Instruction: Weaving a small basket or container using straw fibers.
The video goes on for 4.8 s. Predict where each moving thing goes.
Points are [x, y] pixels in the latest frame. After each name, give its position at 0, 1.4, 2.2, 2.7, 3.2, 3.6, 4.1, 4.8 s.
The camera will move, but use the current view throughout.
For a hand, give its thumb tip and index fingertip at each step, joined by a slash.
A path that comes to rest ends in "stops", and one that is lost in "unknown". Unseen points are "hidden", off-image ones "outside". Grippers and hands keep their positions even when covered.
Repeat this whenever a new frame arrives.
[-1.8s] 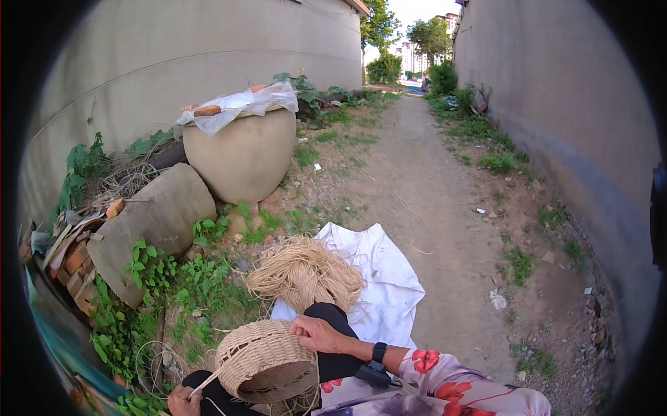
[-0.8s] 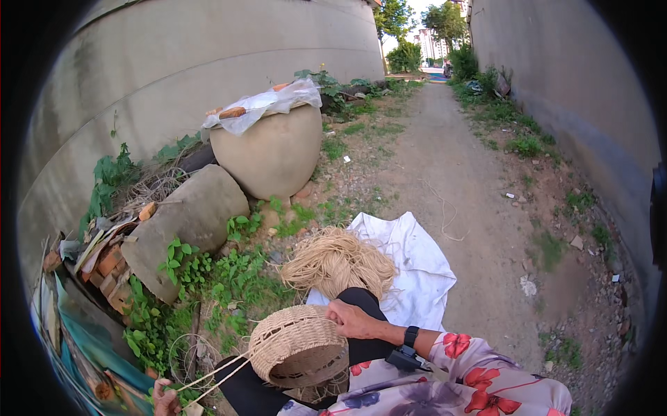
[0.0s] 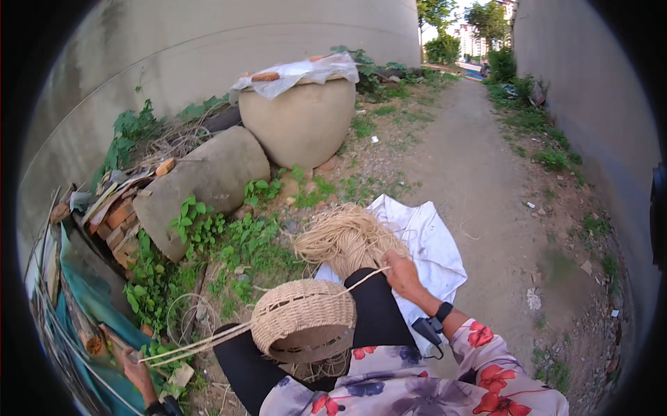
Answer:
small woven straw basket: [303, 319] [303, 319] [299, 320] [283, 323] [286, 325] [294, 324] [293, 323] [305, 318]
long straw weaving strand: [196, 346] [165, 291] [222, 348] [238, 353] [287, 353] [301, 359] [303, 367] [321, 348]
left hand: [144, 351]/[135, 348] [152, 340]/[146, 335] [261, 317]/[260, 321] [239, 319]/[233, 309] [260, 303]/[258, 295] [266, 320]/[268, 315] [278, 320]/[277, 299] [279, 308]/[274, 292]
right hand: [393, 267]/[390, 261] [403, 278]/[400, 270] [330, 301]/[320, 298] [282, 310]/[266, 270] [299, 295]/[298, 292] [299, 294]/[301, 292] [302, 298]/[298, 298] [291, 307]/[292, 304]

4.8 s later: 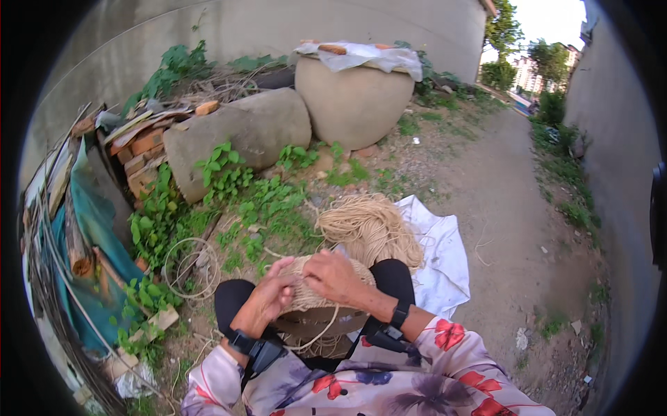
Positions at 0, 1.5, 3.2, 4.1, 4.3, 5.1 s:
long straw weaving strand: [325, 329] [246, 296] [256, 282] [326, 358] stops
left hand: [293, 279]/[290, 261] [221, 294]/[219, 298] [230, 280]/[225, 262] [293, 286]/[295, 278] [285, 283]/[286, 279] [290, 292]/[293, 284]
right hand: [307, 280]/[309, 278] [364, 275]/[367, 267] [289, 294]/[277, 283] [306, 283]/[309, 280] [307, 283]/[311, 280] [297, 287]/[306, 297]

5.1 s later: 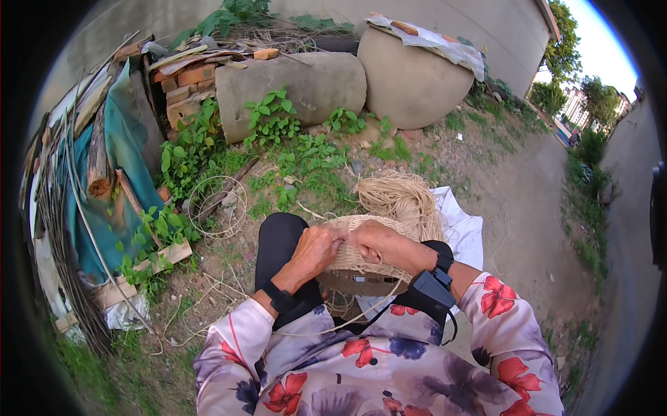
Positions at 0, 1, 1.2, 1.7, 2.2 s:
long straw weaving strand: [363, 315] [369, 306] [375, 307] [383, 302] hidden
left hand: [340, 242]/[345, 235] [352, 251]/[357, 249] [363, 253]/[369, 250] [363, 245]/[365, 243] [358, 245]/[356, 240]
right hand: [356, 237]/[360, 250] [362, 245]/[367, 252] [372, 250]/[376, 258] [371, 242]/[372, 256] [375, 236]/[378, 256]

